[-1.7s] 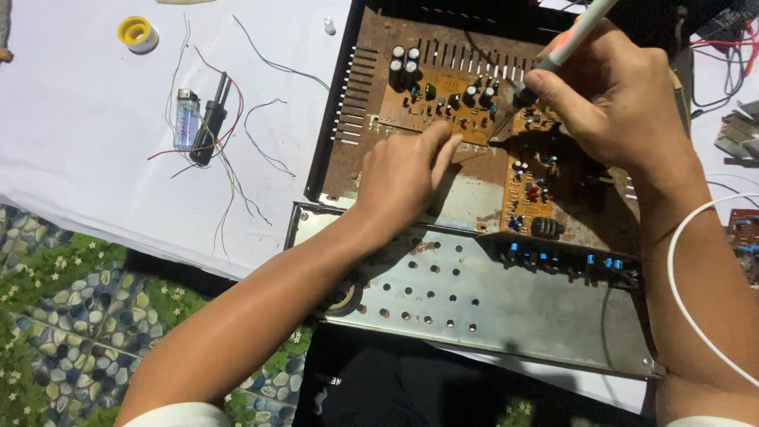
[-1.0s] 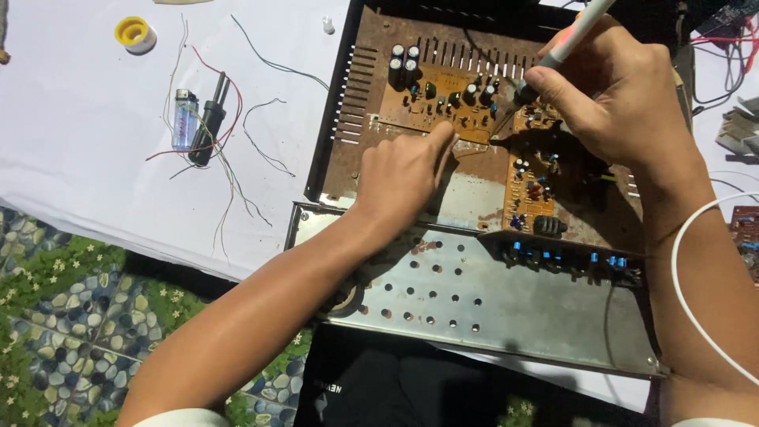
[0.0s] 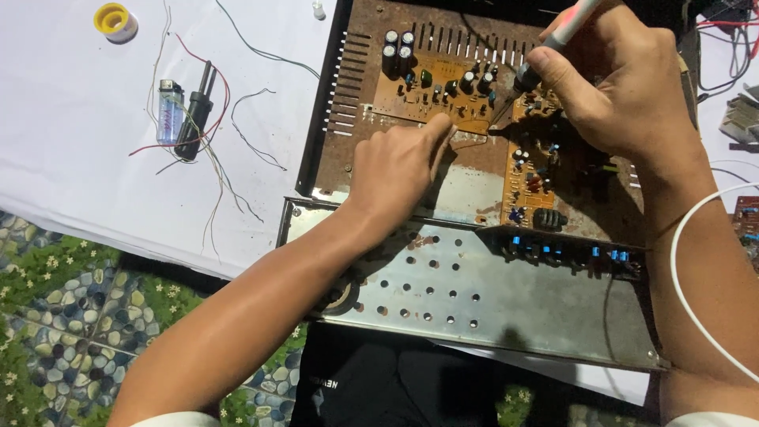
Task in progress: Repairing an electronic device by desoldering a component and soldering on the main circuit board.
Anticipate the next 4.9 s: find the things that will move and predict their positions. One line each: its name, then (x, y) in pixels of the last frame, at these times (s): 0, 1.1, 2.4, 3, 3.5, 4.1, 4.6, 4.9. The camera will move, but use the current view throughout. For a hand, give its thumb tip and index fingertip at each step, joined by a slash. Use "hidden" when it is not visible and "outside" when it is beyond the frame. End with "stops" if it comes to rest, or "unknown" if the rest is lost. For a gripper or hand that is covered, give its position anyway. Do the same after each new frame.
soldering iron with red light: (550, 46) (550, 54) (546, 56) stops
right hand: (535, 52)/(554, 44) (554, 32)/(563, 37) (551, 34)/(576, 48) (552, 33)/(571, 42) (553, 32)/(576, 48) (552, 33)/(567, 45) (550, 30)/(578, 56) (549, 30)/(577, 58)

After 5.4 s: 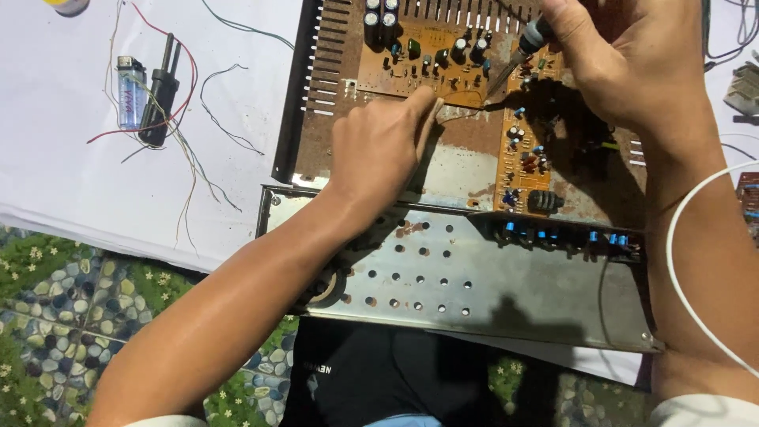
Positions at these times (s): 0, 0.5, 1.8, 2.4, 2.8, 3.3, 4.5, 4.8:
soldering iron with red light: (546, 24) (554, 9) outside outside (601, 3) outside (607, 10) (609, 10)
left hand: (439, 116)/(429, 108) (424, 115)/(425, 112) (440, 107)/(424, 119) (436, 109)/(425, 115) (438, 109)/(427, 112) (437, 107)/(426, 109) (427, 105)/(424, 109) (429, 109)/(426, 108)
right hand: outside/(579, 13) outside/(563, 6) outside outside outside outside outside outside

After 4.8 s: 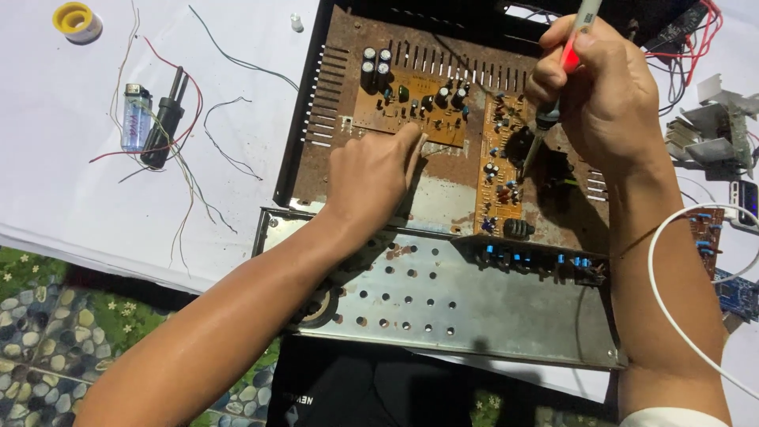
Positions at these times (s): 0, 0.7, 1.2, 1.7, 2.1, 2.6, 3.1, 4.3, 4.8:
soldering iron with red light: (565, 74) (555, 69) (560, 62) (553, 55) (556, 61) (557, 65) (553, 66) (546, 70) (546, 72)
left hand: (417, 144)/(414, 143) (414, 142)/(405, 166) (413, 164)/(409, 189) (404, 147)/(405, 153) (374, 152)/(410, 135) (429, 147)/(419, 160) (418, 150)/(415, 181) (415, 138)/(401, 172) (413, 138)/(402, 172)
right hand: (579, 39)/(549, 42) (571, 30)/(544, 29) (577, 17)/(566, 24) (551, 32)/(561, 26) (571, 17)/(574, 19) (578, 11)/(578, 18) (575, 13)/(563, 34) (563, 18)/(564, 43) (565, 19)/(563, 43)

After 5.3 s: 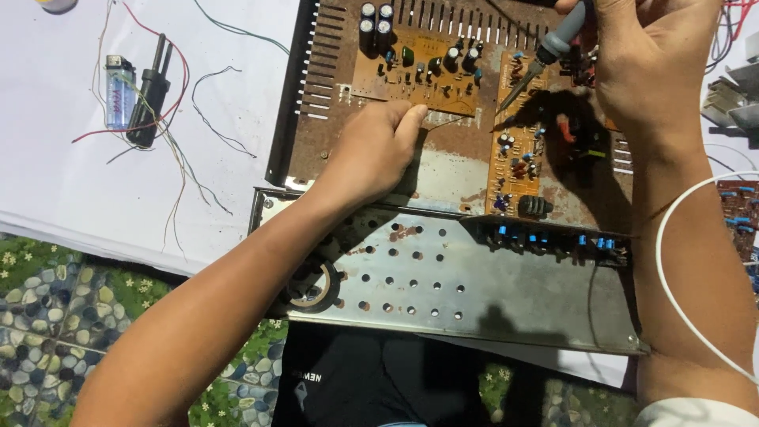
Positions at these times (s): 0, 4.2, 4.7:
thin solder wire: (442, 123) (447, 121) (460, 123)
left hand: (422, 107)/(407, 148) (429, 109)/(414, 149) (444, 113)/(438, 147)

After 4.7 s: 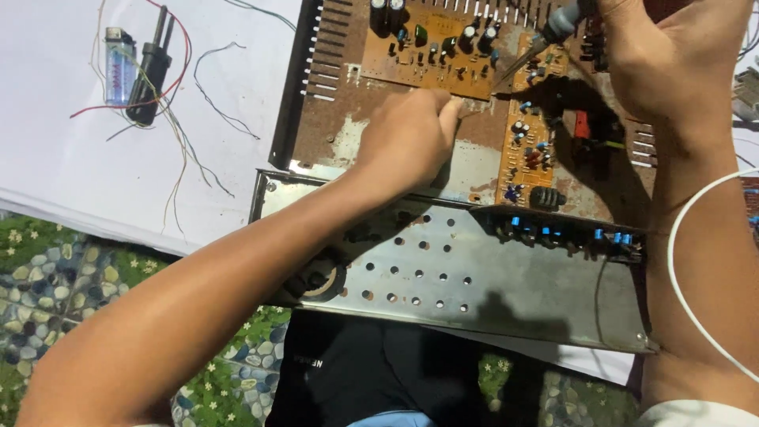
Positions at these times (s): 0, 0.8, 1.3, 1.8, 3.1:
soldering iron with red light: hidden (597, 3) outside outside (579, 15)

